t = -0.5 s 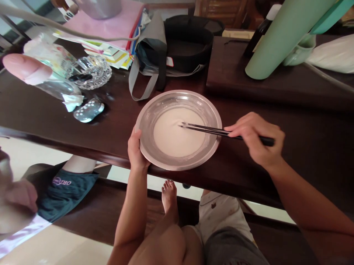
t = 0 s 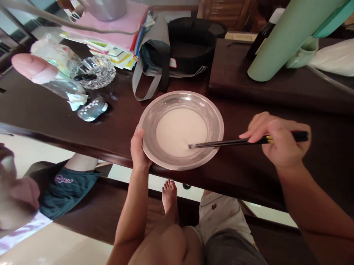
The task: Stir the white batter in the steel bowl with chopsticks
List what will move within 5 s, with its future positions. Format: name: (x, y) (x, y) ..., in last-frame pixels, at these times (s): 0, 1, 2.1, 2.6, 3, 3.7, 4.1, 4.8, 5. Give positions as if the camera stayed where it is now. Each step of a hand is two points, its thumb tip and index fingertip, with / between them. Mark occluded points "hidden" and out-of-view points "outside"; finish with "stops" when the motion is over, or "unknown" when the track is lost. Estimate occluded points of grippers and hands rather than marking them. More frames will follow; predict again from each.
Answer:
pair of black chopsticks: (248, 141) (231, 131) (223, 134) (244, 138) (223, 142) (231, 140) (221, 139) (222, 139) (243, 137)
right hand: (259, 124)/(244, 143) (246, 124)/(233, 137) (240, 133)/(228, 142) (251, 127)/(237, 142) (242, 138)/(232, 146) (235, 139)/(241, 134) (234, 138)/(226, 141) (236, 135)/(227, 143) (245, 129)/(236, 140)

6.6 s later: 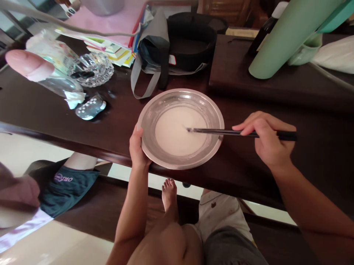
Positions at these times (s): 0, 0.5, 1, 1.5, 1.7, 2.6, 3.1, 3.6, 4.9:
pair of black chopsticks: (242, 133) (220, 137) (241, 135) (221, 137) (234, 140) (238, 133) (220, 139) (241, 135) (239, 135)
right hand: (246, 124)/(234, 139) (233, 130)/(226, 140) (245, 124)/(235, 139) (234, 131)/(227, 141) (242, 128)/(234, 143) (244, 126)/(234, 140) (233, 133)/(226, 144) (244, 127)/(234, 141) (242, 127)/(233, 141)

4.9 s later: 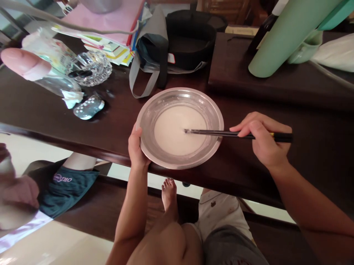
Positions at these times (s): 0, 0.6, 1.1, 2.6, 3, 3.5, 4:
pair of black chopsticks: (238, 135) (231, 132) (221, 140) (232, 133) (235, 138) (216, 137) (233, 140)
right hand: (242, 126)/(233, 141) (239, 128)/(230, 140) (234, 131)/(227, 143) (239, 127)/(231, 141) (239, 128)/(232, 143) (231, 134)/(224, 145) (238, 129)/(232, 144)

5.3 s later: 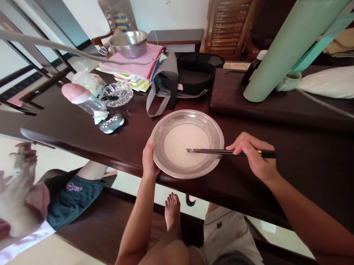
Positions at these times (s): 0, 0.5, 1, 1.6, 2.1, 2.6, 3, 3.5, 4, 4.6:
pair of black chopsticks: (231, 152) (219, 149) (230, 153) (232, 150) (218, 151) (232, 151) (226, 154) (224, 149) (223, 154) (231, 152)

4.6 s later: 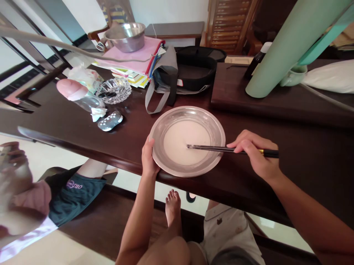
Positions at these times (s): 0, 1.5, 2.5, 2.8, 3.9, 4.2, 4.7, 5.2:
pair of black chopsticks: (233, 150) (219, 146) (226, 145) (218, 148) (232, 145) (227, 143) (224, 150) (230, 144)
right hand: (235, 143)/(230, 155) (229, 147)/(225, 154) (231, 144)/(227, 152) (229, 147)/(224, 155) (235, 142)/(228, 152) (234, 142)/(227, 152) (232, 145)/(226, 155) (234, 142)/(227, 152)

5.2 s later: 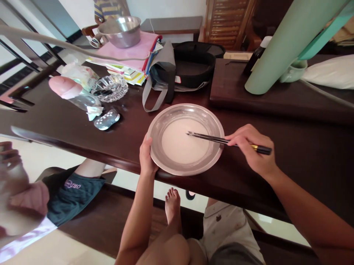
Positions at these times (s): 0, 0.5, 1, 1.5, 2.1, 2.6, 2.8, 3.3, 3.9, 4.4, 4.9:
pair of black chopsticks: (230, 142) (222, 148) (232, 143) (219, 146) (224, 149) (230, 141) (220, 148) (231, 142) (223, 142) (226, 150) (223, 142)

